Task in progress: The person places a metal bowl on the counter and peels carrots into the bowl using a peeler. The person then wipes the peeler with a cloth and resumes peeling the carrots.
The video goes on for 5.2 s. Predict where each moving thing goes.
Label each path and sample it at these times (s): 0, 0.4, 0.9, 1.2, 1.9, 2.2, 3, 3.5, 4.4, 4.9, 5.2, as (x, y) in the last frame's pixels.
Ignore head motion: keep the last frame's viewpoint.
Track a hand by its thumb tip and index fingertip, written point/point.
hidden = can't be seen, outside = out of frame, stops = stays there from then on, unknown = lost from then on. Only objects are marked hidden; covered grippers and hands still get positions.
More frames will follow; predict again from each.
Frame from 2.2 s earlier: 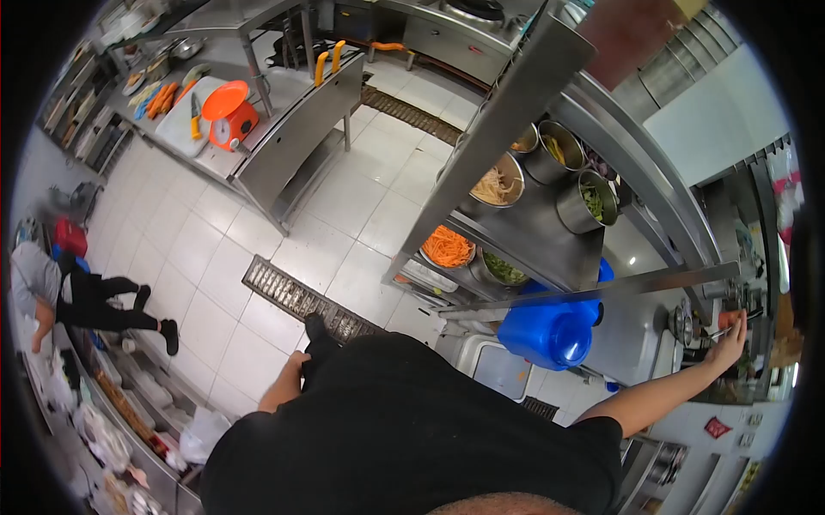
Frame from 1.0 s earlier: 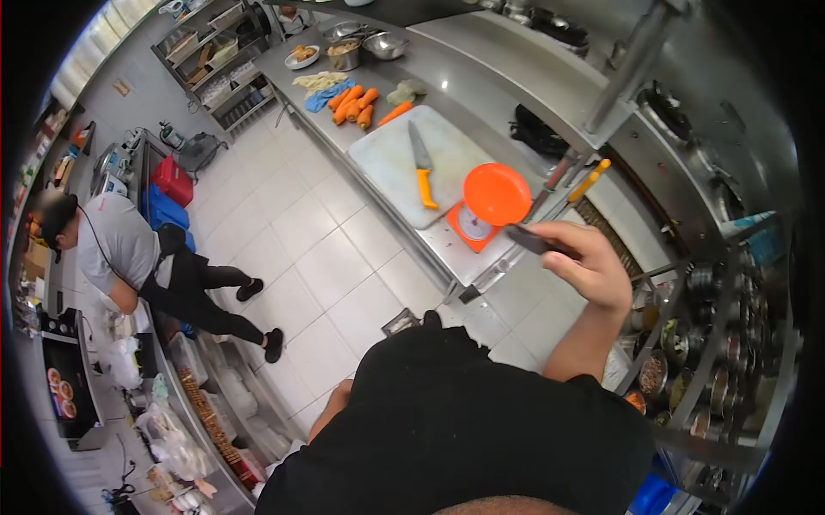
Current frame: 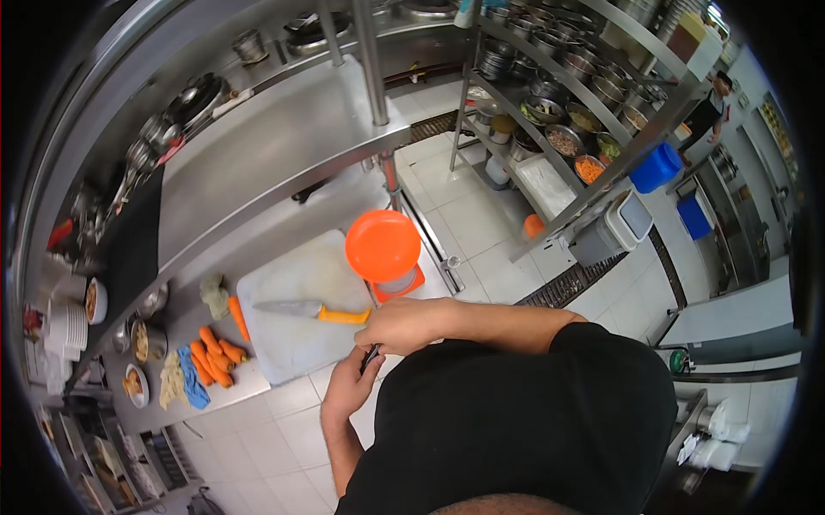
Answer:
black-handled peeler: (370, 357) (310, 306) (346, 412) (389, 402) (386, 416) (368, 441) (304, 472) (188, 424) (216, 375) (222, 373) (208, 354)
shallow metal bowl: hidden hidden hidden (539, 89) (499, 156) (382, 278) (165, 331) (165, 338) (170, 331) (156, 367) (163, 396)
thick carrot with green stem: (233, 351) (233, 351) (233, 351) (233, 351) (233, 351) (233, 351) (233, 351) (233, 351) (233, 351) (233, 351) (222, 332)
medium carrot: (219, 375) (219, 375) (219, 375) (219, 375) (219, 375) (219, 375) (219, 375) (219, 375) (219, 375) (196, 362) (179, 349)
medium carrot: (220, 362) (220, 362) (220, 362) (220, 362) (220, 362) (220, 362) (220, 362) (220, 362) (220, 362) (202, 351) (187, 336)
short carrot: (210, 340) (210, 340) (210, 340) (210, 340) (210, 340) (210, 340) (210, 340) (210, 340) (210, 340) (210, 340) (193, 322)
left hand: (382, 359)/(378, 349) (317, 324)/(318, 338) (360, 411)/(368, 419) (403, 401)/(407, 408) (397, 418)/(402, 426) (377, 443)/(382, 448) (312, 473)/(318, 478) (194, 426)/(200, 433) (184, 348)/(182, 343) (167, 386)/(167, 384) (170, 415)/(169, 410)
right hand: (385, 354)/(375, 348) (519, 114)/(518, 112) (537, 82)/(542, 81) (540, 77)/(548, 70) (510, 166)/(510, 151) (433, 291)/(433, 267) (188, 332)/(183, 334) (183, 337)/(178, 334) (215, 379)/(214, 364) (221, 378)/(213, 361) (212, 360)/(205, 343)

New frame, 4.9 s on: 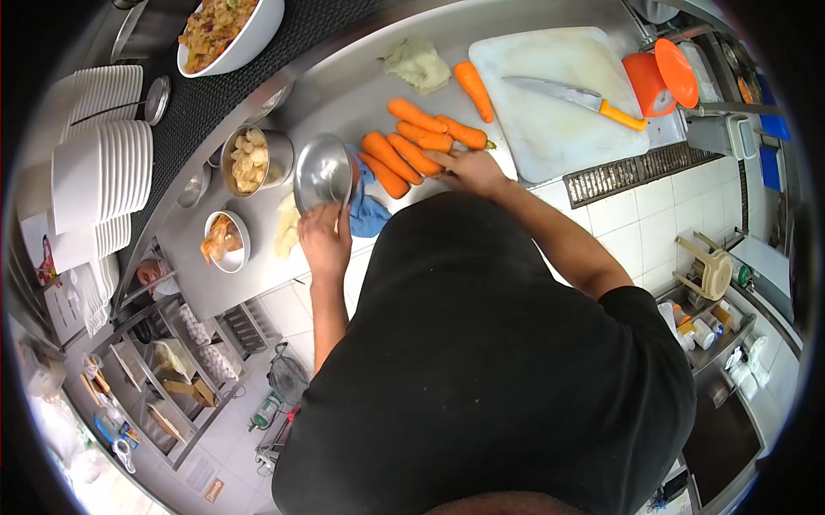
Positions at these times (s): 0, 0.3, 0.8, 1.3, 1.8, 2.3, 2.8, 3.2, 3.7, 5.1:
black-handled peeler: (445, 171) (414, 145) (390, 195) (399, 140) (466, 102) (472, 119) (484, 139) (477, 145) (396, 127) (367, 182)
shallow metal bowl: (325, 176) (334, 230) (330, 241) (371, 190) (378, 177) (375, 183) (372, 185) stops
thick carrot with green stem: (464, 133) (461, 107) (454, 109) (454, 109) (457, 115) (461, 110) (458, 130) (452, 133) (361, 174) (298, 217)
slim carrot: (384, 176) (384, 176) (375, 163) (384, 139) stops
long tapered carrot: (391, 157) (391, 157) (383, 147) (391, 121) (399, 125) stops
medium carrot: (415, 154) (393, 131) (400, 111) stops
medium carrot: (424, 136) (407, 109) (414, 96) stops
short carrot: (415, 115) (405, 91) (408, 76) stops
left hand: (346, 208)/(342, 206) (345, 261)/(340, 254) (337, 269)/(331, 261) (390, 230)/(389, 221) (392, 215)/(398, 204) (384, 213)/(377, 197) (439, 142)/(446, 148) (446, 121)/(457, 125) (351, 164)/(370, 162) (296, 220)/(309, 200)
right hand: (442, 180)/(428, 155) (422, 153)/(409, 129) (398, 194)/(387, 190) (412, 144)/(397, 141) (470, 117)/(483, 109) (465, 137)/(484, 128) (466, 135)/(473, 153) (461, 158)/(470, 169) (394, 148)/(387, 136) (378, 195)/(376, 181)

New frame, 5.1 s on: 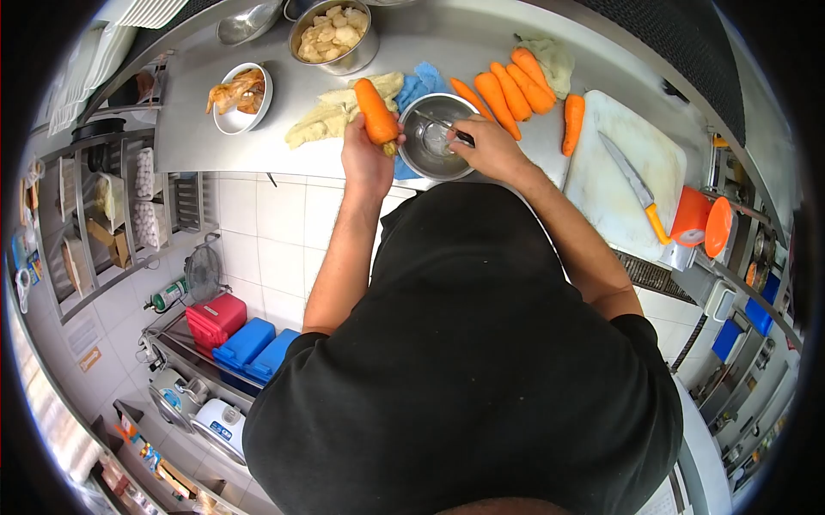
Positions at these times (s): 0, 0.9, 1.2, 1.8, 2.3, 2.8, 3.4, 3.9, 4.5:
black-handled peeler: (447, 129) (447, 171) (439, 172) (432, 151) (408, 181) (438, 148) (439, 148) (408, 188) (447, 142)
thick carrot with green stem: (375, 113) (428, 158) (431, 164) (405, 176) (406, 171) (403, 177) (410, 181) (408, 177) (414, 182)
left hand: (358, 116)/(383, 106) (409, 154)/(433, 157) (413, 161)/(432, 159) (388, 171)/(415, 172) (391, 169)/(415, 172) (385, 168)/(415, 175) (392, 171)/(419, 178) (391, 167)/(417, 172) (398, 170)/(427, 178)
right hand: (451, 148)/(455, 134) (466, 181)/(469, 182) (455, 182)/(463, 182) (442, 157)/(450, 167) (423, 191)/(435, 191) (448, 158)/(457, 167) (450, 157)/(462, 162) (426, 196)/(437, 195) (460, 153)/(471, 161)

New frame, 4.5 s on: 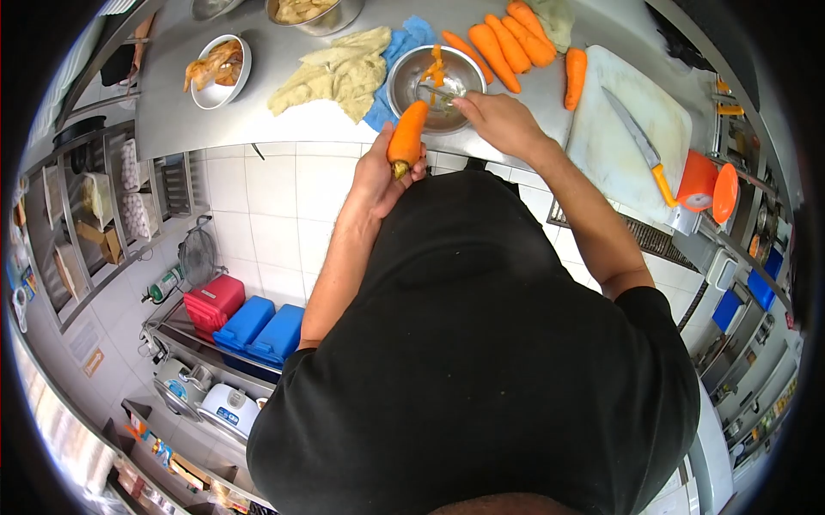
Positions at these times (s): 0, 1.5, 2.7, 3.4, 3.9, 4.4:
black-handled peeler: (442, 93) (453, 98) (435, 108) (410, 143) (464, 95) (413, 143)
right hand: (456, 103)/(469, 113) (464, 108)/(481, 117) (449, 117)/(462, 121) (431, 151)/(441, 147) (476, 108)/(488, 116) (436, 153)/(443, 150)

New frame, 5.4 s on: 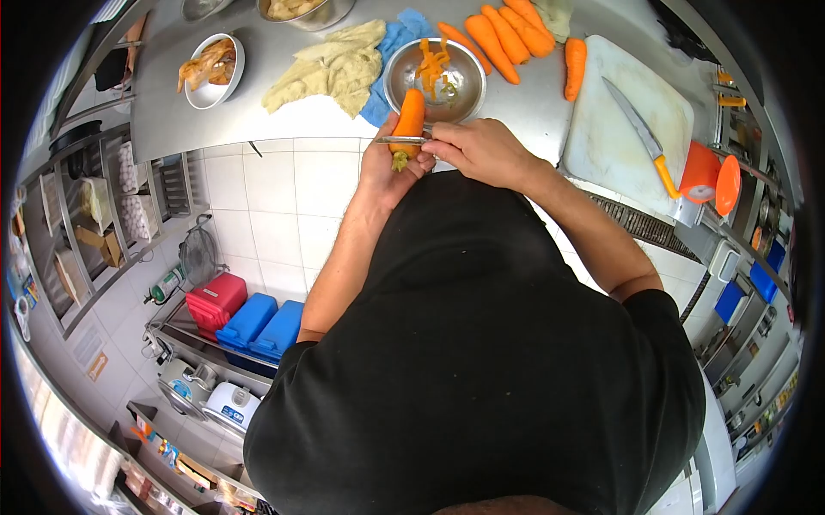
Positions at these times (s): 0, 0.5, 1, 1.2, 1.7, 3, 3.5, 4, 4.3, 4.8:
black-handled peeler: (406, 140) (442, 85) (409, 146) (419, 119) (421, 128) (450, 90) (411, 140) (430, 124) (439, 115) (417, 147)
thick carrot with green stem: (407, 126) (411, 131) (410, 129) (408, 138) (406, 139) (410, 137) (407, 136) (413, 137) (418, 141) (415, 133)
right hand: (430, 149)/(439, 145) (457, 97)/(472, 102) (429, 153)/(440, 147) (433, 128)/(445, 125) (441, 140)/(453, 138) (464, 99)/(478, 102) (435, 146)/(447, 143) (449, 134)/(463, 133) (457, 124)/(469, 121) (444, 156)/(453, 151)

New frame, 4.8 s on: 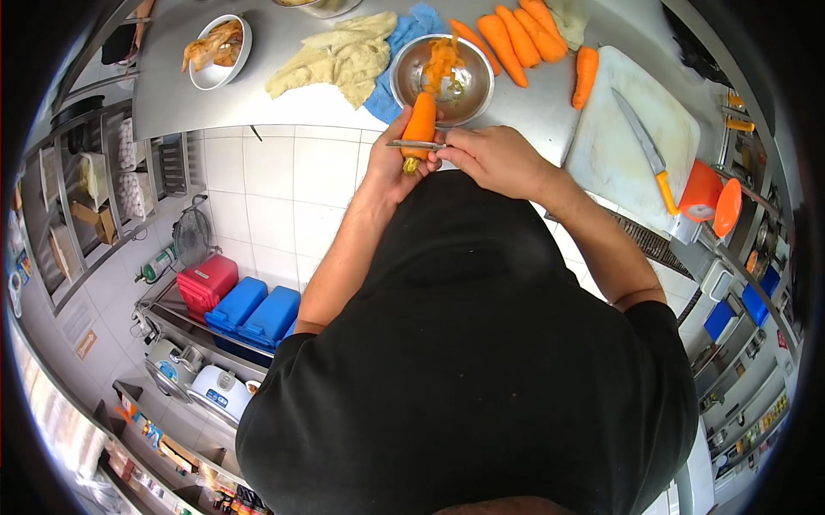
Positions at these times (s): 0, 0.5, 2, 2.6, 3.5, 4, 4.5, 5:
black-handled peeler: (419, 144) (450, 90) (443, 90) (452, 83) (449, 87) (444, 89) (419, 104) (448, 88)
left hand: (403, 106)/(440, 115) (398, 112)/(437, 120) (399, 115)/(442, 121) (427, 125)/(435, 109) (430, 142)/(421, 113) (423, 139)/(402, 110) (428, 140)/(410, 122) (422, 146)/(400, 129)
right hand: (445, 155)/(455, 150) (467, 102)/(479, 107) (457, 101)/(472, 103) (469, 103)/(480, 113) (467, 98)/(486, 102) (462, 104)/(481, 107) (444, 119)/(459, 120) (465, 103)/(478, 107)

